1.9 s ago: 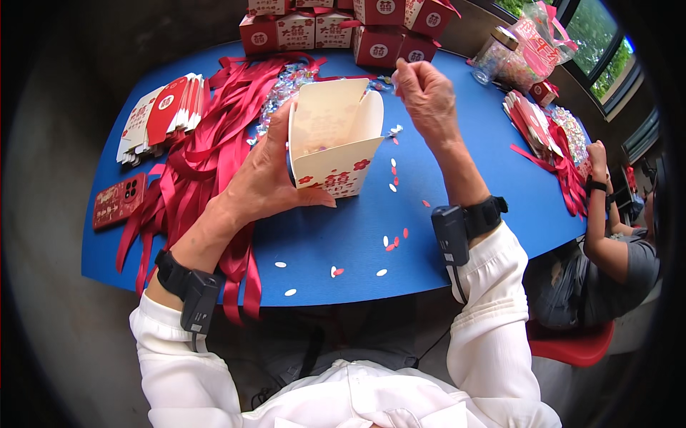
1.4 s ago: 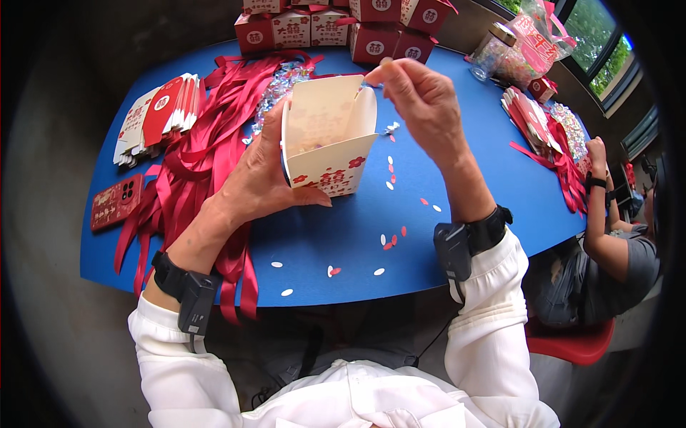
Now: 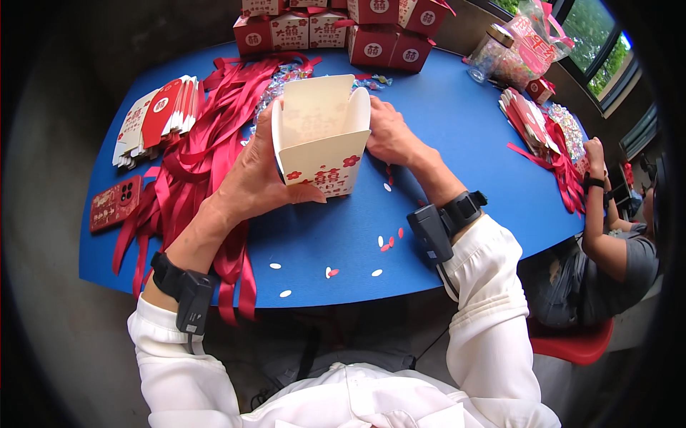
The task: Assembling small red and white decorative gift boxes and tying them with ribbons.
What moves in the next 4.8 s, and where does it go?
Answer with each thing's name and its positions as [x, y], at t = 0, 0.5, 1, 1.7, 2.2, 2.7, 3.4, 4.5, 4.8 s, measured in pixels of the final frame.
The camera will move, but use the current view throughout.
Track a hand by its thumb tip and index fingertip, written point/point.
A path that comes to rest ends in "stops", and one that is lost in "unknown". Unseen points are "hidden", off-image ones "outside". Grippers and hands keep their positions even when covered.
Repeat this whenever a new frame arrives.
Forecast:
shiny wrapped candy: hidden [366, 111] [367, 114] [359, 65] [378, 106] hidden hidden hidden hidden
shiny wrapped candy: hidden hidden hidden hidden hidden hidden hidden [361, 93] [347, 85]
right hand: [352, 120]/[350, 105] [367, 120]/[365, 116] [360, 118]/[365, 109] [353, 80]/[355, 71] [339, 113]/[344, 102] [330, 124]/[333, 107] [375, 81]/[371, 76] [356, 110]/[362, 107] [354, 88]/[354, 87]

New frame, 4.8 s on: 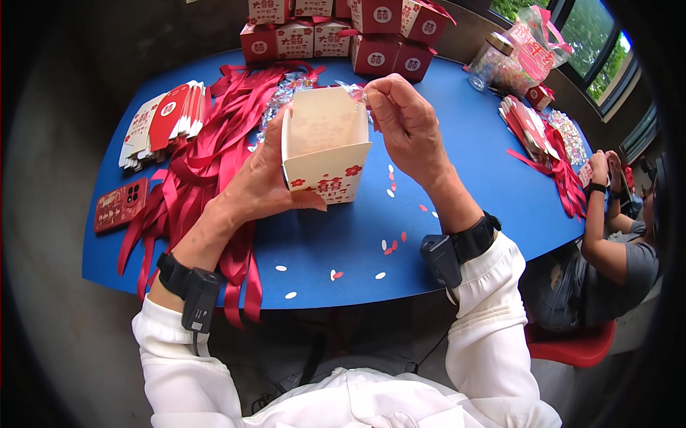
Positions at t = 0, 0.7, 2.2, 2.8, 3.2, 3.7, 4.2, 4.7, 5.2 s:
white and red gift box: [326, 149] [329, 151] [322, 154] [321, 160] [322, 162] [325, 161] [325, 163] stops
shiny wrapped candy: [356, 93] [336, 140] hidden hidden hidden hidden hidden hidden hidden
left hand: [316, 212]/[302, 105] [326, 203]/[291, 90] [311, 155]/[289, 109] [313, 168]/[291, 119] [320, 155]/[286, 100] [311, 150]/[286, 87] [319, 150]/[293, 90] [306, 151]/[300, 94] [327, 161]/[308, 104]
right hand: [362, 96]/[363, 95] [355, 120]/[356, 113] [351, 140]/[334, 91] [351, 138]/[341, 110] [336, 142]/[339, 118] [337, 140]/[335, 119] [332, 144]/[331, 131] [330, 152]/[321, 134] [330, 145]/[326, 106]

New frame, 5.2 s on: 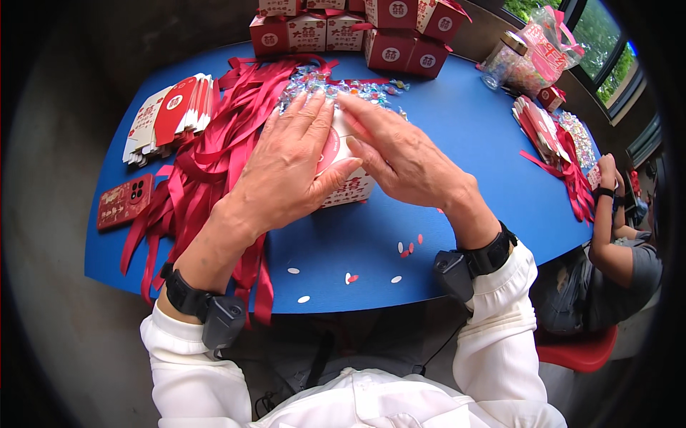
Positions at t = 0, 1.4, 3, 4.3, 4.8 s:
white and red gift box: [338, 163] [351, 161] [350, 156] [365, 152] [365, 152]
red satin ribbon: hidden hidden [235, 111] [234, 94] [203, 72]
left hand: [345, 159]/[325, 98] [339, 154]/[343, 114] [232, 106]/[232, 106] [184, 88]/[187, 88] [154, 69]/[162, 69]
right hand: [349, 142]/[344, 101] [352, 142]/[348, 93] [361, 127]/[348, 84] [359, 122]/[357, 79] [359, 124]/[357, 81]

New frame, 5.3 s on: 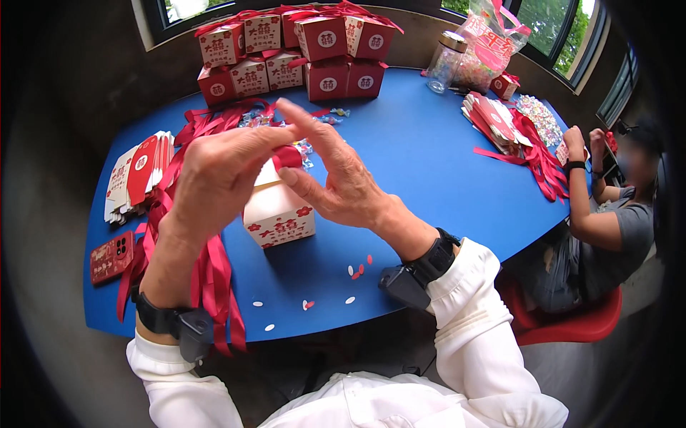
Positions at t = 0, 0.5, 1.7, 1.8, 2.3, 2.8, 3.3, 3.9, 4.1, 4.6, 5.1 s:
white and red gift box: [279, 203] [279, 203] [279, 203] [279, 203] [279, 203] [279, 203] [279, 203] [284, 201] [282, 202] [269, 209] [263, 210]
red satin ribbon: [285, 156] [293, 123] [305, 106] [297, 109] [292, 146] [290, 143] [304, 147] [375, 155] [372, 155] [369, 157] [315, 174]
left hand: [267, 149]/[287, 130] [240, 123]/[253, 114] [238, 125]/[242, 126] [246, 134]/[248, 132] [276, 155]/[273, 152] [269, 145]/[274, 144] [276, 153]/[283, 139] [316, 206]/[294, 135] [315, 211]/[293, 135] [295, 214]/[285, 141] [295, 217]/[281, 139]
right hand: [277, 173]/[278, 110] [321, 113]/[301, 128] [366, 104]/[381, 80] [332, 115]/[341, 79] [296, 147]/[296, 143] [302, 136]/[302, 136] [288, 154]/[286, 138] [298, 143]/[301, 141] [296, 146]/[299, 142] [289, 158]/[286, 153] [290, 149]/[295, 154]

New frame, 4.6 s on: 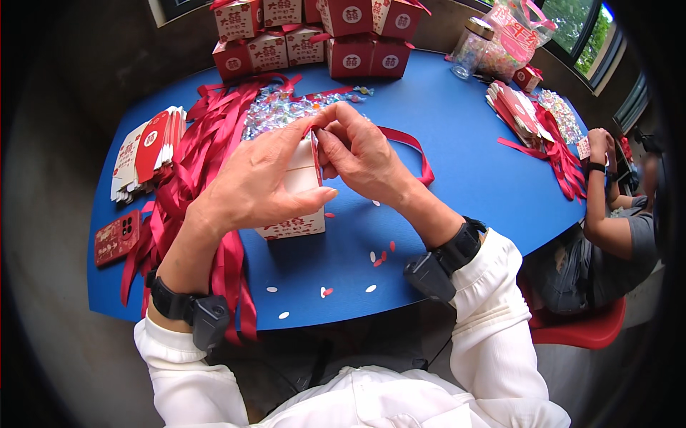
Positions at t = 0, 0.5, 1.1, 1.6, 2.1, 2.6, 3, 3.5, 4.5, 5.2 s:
red satin ribbon: [402, 137] [343, 151] [373, 177] [412, 148] [403, 141] [408, 141] [404, 139] [402, 138] [400, 140] [328, 143]
left hand: [321, 193]/[312, 114] [320, 196]/[307, 112] [312, 176]/[306, 131] [317, 181]/[305, 136] [321, 189]/[310, 137] [316, 184]/[315, 137] [297, 156]/[307, 137] [293, 153]/[298, 137] [292, 159]/[289, 153] [274, 140]/[275, 139]
right hand: [316, 133]/[312, 127] [318, 123]/[321, 129] [321, 131]/[317, 144] [307, 152]/[309, 150] [314, 155]/[305, 140] [311, 153]/[304, 141] [304, 150]/[304, 145] [311, 148]/[306, 144] [307, 150]/[302, 128] [302, 164]/[309, 121]

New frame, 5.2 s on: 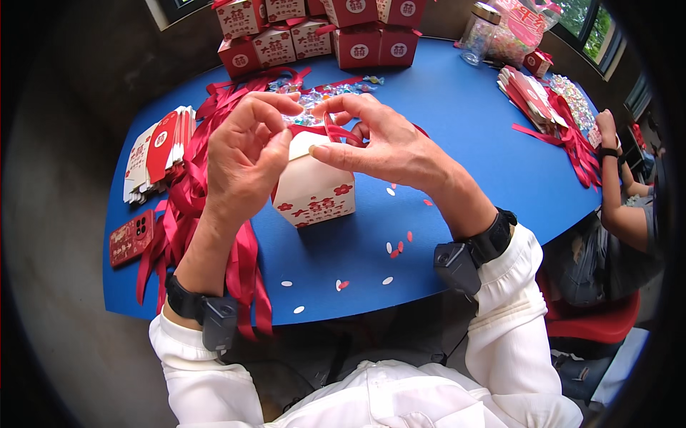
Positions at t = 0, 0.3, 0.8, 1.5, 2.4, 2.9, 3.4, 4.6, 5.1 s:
white and red gift box: [314, 178] [311, 178] [315, 176] [317, 183] [317, 183] [321, 176] [321, 179] [330, 185] [337, 184]
red satin ribbon: [338, 132] [304, 120] [296, 135] [369, 129] [325, 169] [348, 151] [325, 143] [321, 141] [306, 144]
left hand: [282, 131]/[283, 129] [228, 99]/[233, 100] [204, 89]/[211, 89] [249, 136]/[249, 112] [291, 166]/[287, 82] [299, 152]/[294, 103] [287, 175]/[298, 109] [315, 207]/[321, 124] [329, 202]/[307, 104]
right hand: [312, 154]/[318, 111] [314, 156]/[319, 116] [316, 147]/[320, 113] [268, 221]/[264, 109] [301, 130]/[286, 119] [335, 91]/[322, 89] [305, 139]/[300, 135] [305, 149]/[302, 135] [312, 152]/[310, 137]

